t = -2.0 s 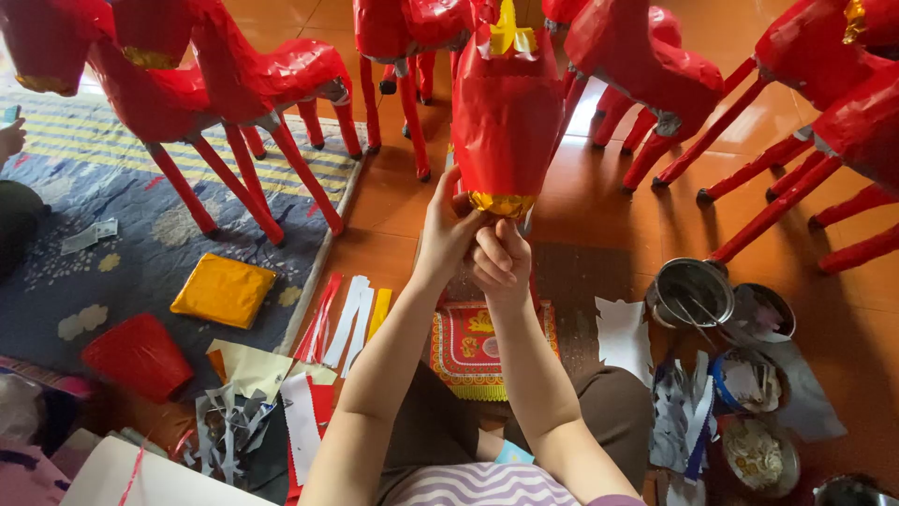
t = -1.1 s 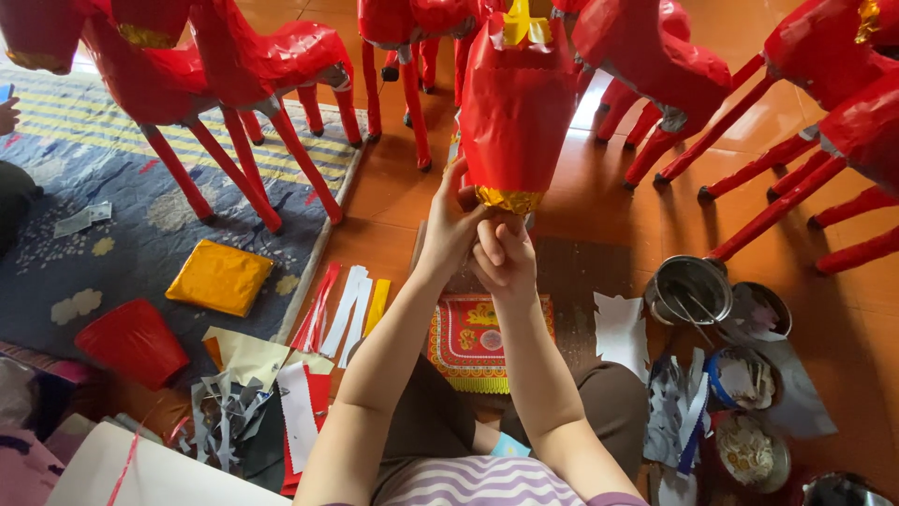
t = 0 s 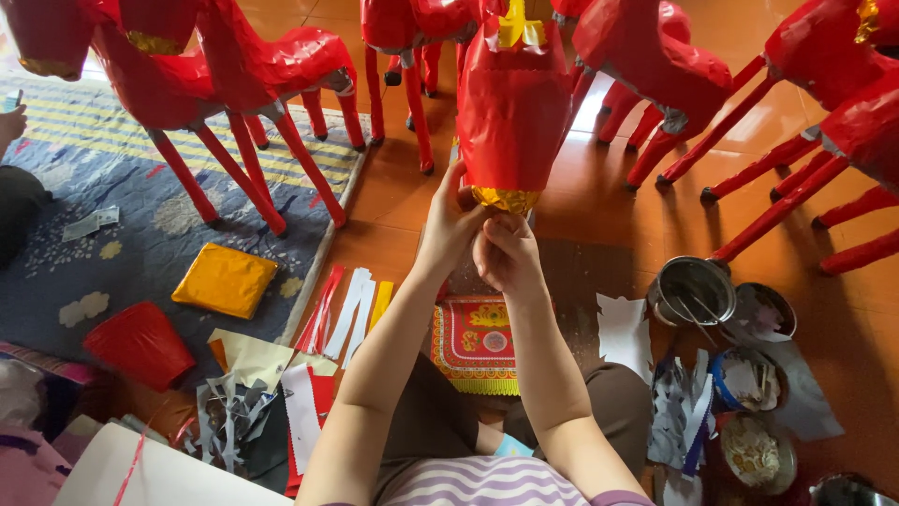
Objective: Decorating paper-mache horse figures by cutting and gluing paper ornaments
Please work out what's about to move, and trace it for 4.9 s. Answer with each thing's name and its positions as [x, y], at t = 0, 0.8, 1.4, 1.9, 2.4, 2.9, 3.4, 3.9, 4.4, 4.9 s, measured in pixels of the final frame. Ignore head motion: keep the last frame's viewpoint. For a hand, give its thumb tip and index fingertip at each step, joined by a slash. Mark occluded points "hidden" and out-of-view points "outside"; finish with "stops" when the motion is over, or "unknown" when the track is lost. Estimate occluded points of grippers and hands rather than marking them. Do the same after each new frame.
red and yellow scalloped paper ornament with white back: hidden hidden hidden hidden hidden hidden hidden outside outside [641, 456]
left hand: [500, 206]/[481, 158] [504, 196]/[494, 161] [496, 203]/[499, 185] [465, 240]/[462, 207] [460, 351]/[460, 343] [469, 352]/[469, 347] [468, 348]/[468, 343] [464, 342]/[466, 339] [508, 409]/[498, 407] [515, 418]/[498, 412]
right hand: [492, 225]/[486, 224] [515, 241]/[511, 234] [510, 202]/[507, 217] [548, 309]/[546, 303] [713, 467]/[707, 464] outside outside outside outside [611, 423]/[612, 425]

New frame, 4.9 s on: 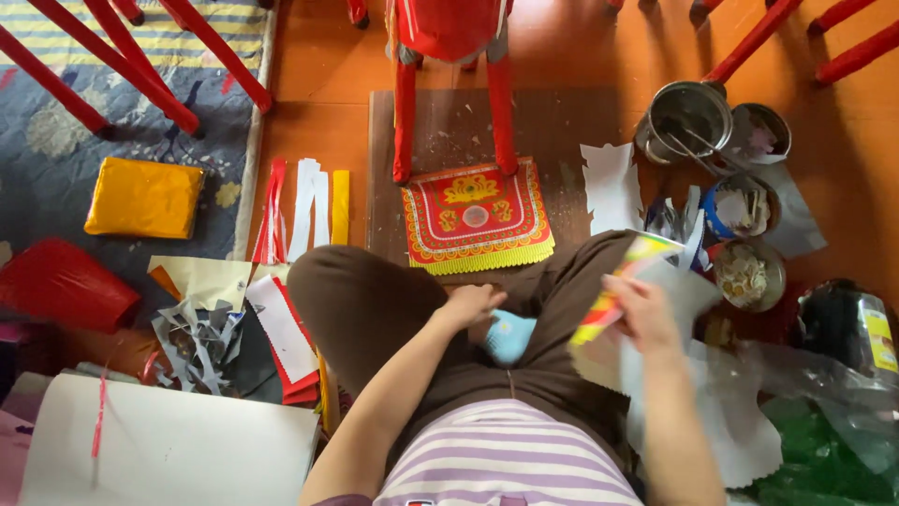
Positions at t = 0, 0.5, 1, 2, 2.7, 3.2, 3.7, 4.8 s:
red and yellow scalloped paper ornament with white back: [639, 309] [477, 229] [470, 224] [462, 224] [456, 224] [452, 218] stops
glue stick brush with white tip: [694, 156] [694, 156] [686, 140] [560, 205] [510, 191] [440, 210] [406, 220] [443, 223]
left hand: [507, 298]/[488, 295] [434, 239]/[434, 232] [429, 234]/[425, 224] [415, 252]/[410, 214] [413, 247]/[392, 214] [407, 238]/[386, 220] [414, 245]/[414, 240] [403, 238]/[399, 226]
right hand: [608, 283]/[608, 285] [446, 254]/[439, 242] [691, 160]/[684, 154] [580, 221]/[566, 216] [530, 216]/[520, 200] [473, 238]/[456, 222] [435, 238]/[417, 230] [479, 243]/[462, 235]

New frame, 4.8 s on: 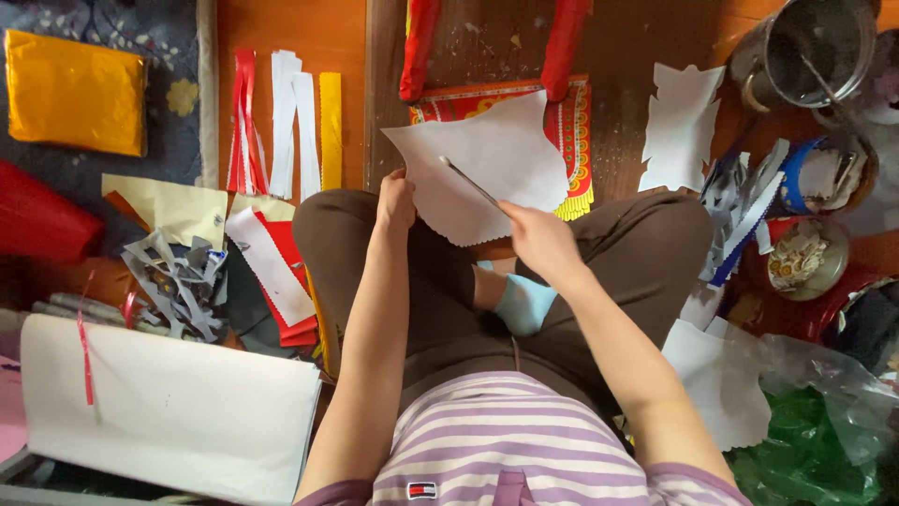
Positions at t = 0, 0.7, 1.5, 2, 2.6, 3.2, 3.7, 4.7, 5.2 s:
red and yellow scalloped paper ornament with white back: [480, 166] [479, 166] [485, 167] [490, 169] [502, 168] [446, 177] [492, 233] outside outside
glue stick brush with white tip: [472, 184] [558, 136] [606, 170] [787, 83] [774, 92] stops
left hand: [418, 191]/[414, 169] [417, 197]/[419, 171] [422, 193]/[423, 168] [433, 185]/[432, 165] [455, 178]/[444, 144] [420, 166]/[419, 140] [395, 135]/[412, 120] outside outside
right hand: [516, 222]/[496, 206] [586, 177]/[573, 154] [659, 181]/[640, 179] [791, 146]/[780, 133] [437, 127]/[441, 116] [420, 192]/[421, 194] [526, 193]/[526, 180] outside outside

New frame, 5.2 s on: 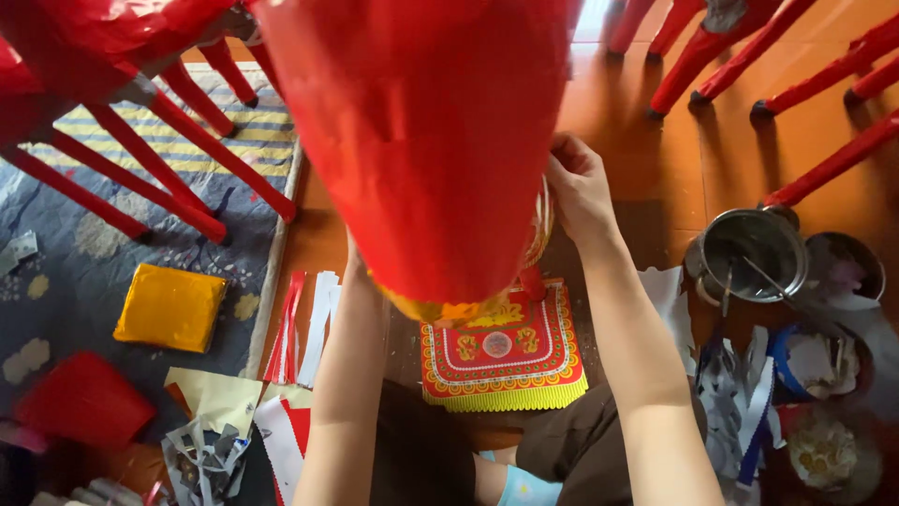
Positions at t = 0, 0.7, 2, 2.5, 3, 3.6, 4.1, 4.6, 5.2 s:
red and yellow scalloped paper ornament with white back: [531, 246] [496, 232] [501, 232] [476, 234] [476, 234] [475, 289] [483, 238] stops
left hand: [403, 164]/[409, 159] [398, 191]/[406, 185] [346, 266]/[356, 256] [352, 289]/[364, 278] [422, 242]/[426, 235] [396, 285]/[403, 275] [426, 299]/[410, 276] [396, 273]/[393, 259] [393, 267]/[384, 252]
right hand: [528, 149]/[533, 147] [531, 143]/[529, 139] [506, 107]/[506, 109] [566, 184]/[555, 174] [546, 225]/[526, 195] [539, 302]/[552, 286] [369, 293]/[346, 265] [361, 321]/[352, 297] [441, 405]/[444, 384]

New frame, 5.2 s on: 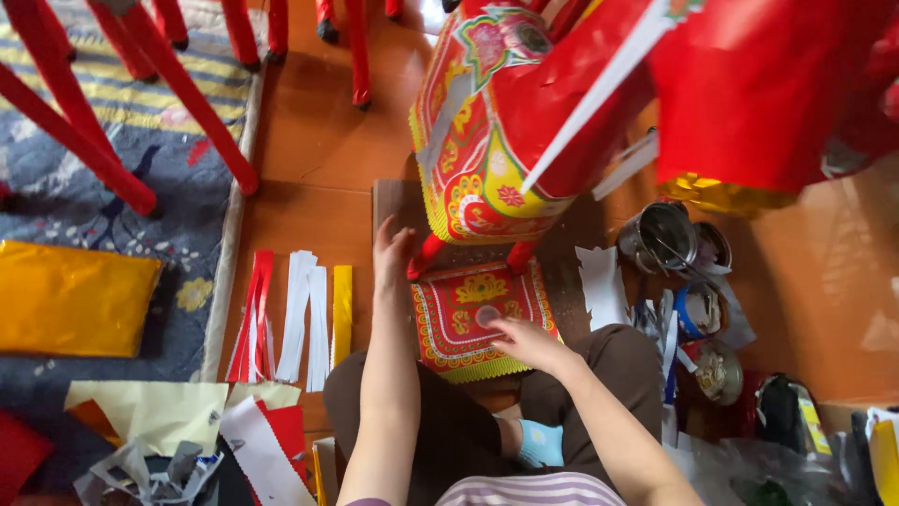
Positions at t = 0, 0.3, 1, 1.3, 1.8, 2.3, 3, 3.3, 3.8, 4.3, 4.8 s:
glue stick brush with white tip: [661, 254] [661, 254] [682, 259] [691, 262] [670, 246] [840, 148] [795, 125] [767, 161] [819, 89] outside outside
left hand: [407, 230]/[391, 216] [401, 242]/[389, 237] [477, 355]/[470, 343] [495, 348]/[487, 338] [528, 331]/[517, 312] [657, 213]/[656, 169] [649, 202]/[668, 166] [648, 205]/[665, 168] [640, 205]/[654, 167] [660, 191]/[681, 185] [638, 187]/[663, 179]
right hand: [493, 347]/[486, 331] [556, 374]/[564, 377] [668, 249]/[674, 250] [700, 275]/[683, 268] [670, 267]/[660, 264] [847, 208]/[855, 194] [820, 174]/[824, 159] [798, 186]/[798, 176] [840, 146]/[832, 131] outside outside

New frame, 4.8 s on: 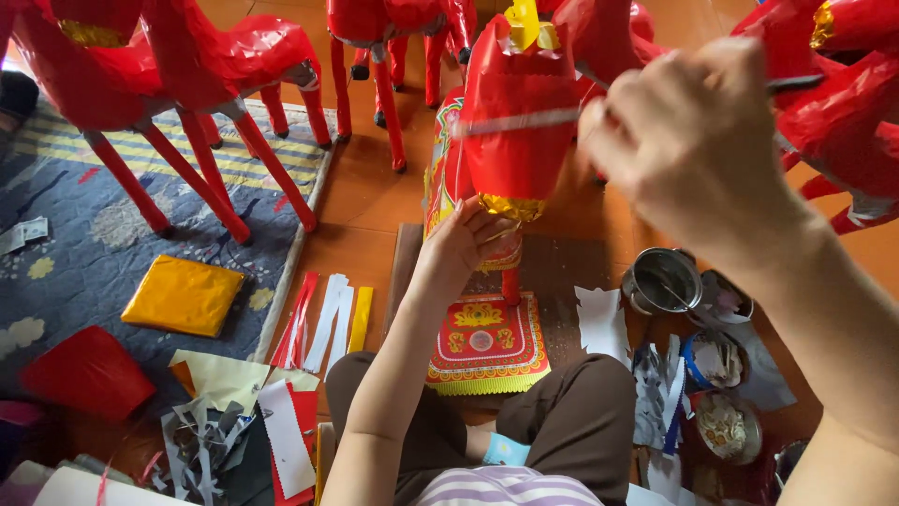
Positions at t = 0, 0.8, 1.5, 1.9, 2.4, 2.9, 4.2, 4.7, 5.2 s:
glue stick brush with white tip: [548, 118] [579, 102] [672, 289] [658, 290] [622, 311] [560, 246] [553, 244] [523, 246] [536, 244]
left hand: [463, 206]/[485, 202] [459, 211]/[477, 206] [401, 358]/[403, 352] [414, 354]/[412, 351] [412, 357]/[407, 359] [473, 215]/[491, 211] [439, 196]/[483, 200] [438, 202]/[484, 198] [438, 206]/[486, 201]
right hand: [599, 95]/[597, 108] [687, 58]/[668, 67] [686, 309]/[673, 308] [670, 316]/[662, 307] [613, 327]/[602, 322] [557, 310]/[540, 299] [562, 312]/[534, 295] [538, 312]/[516, 297] [541, 303]/[527, 284]

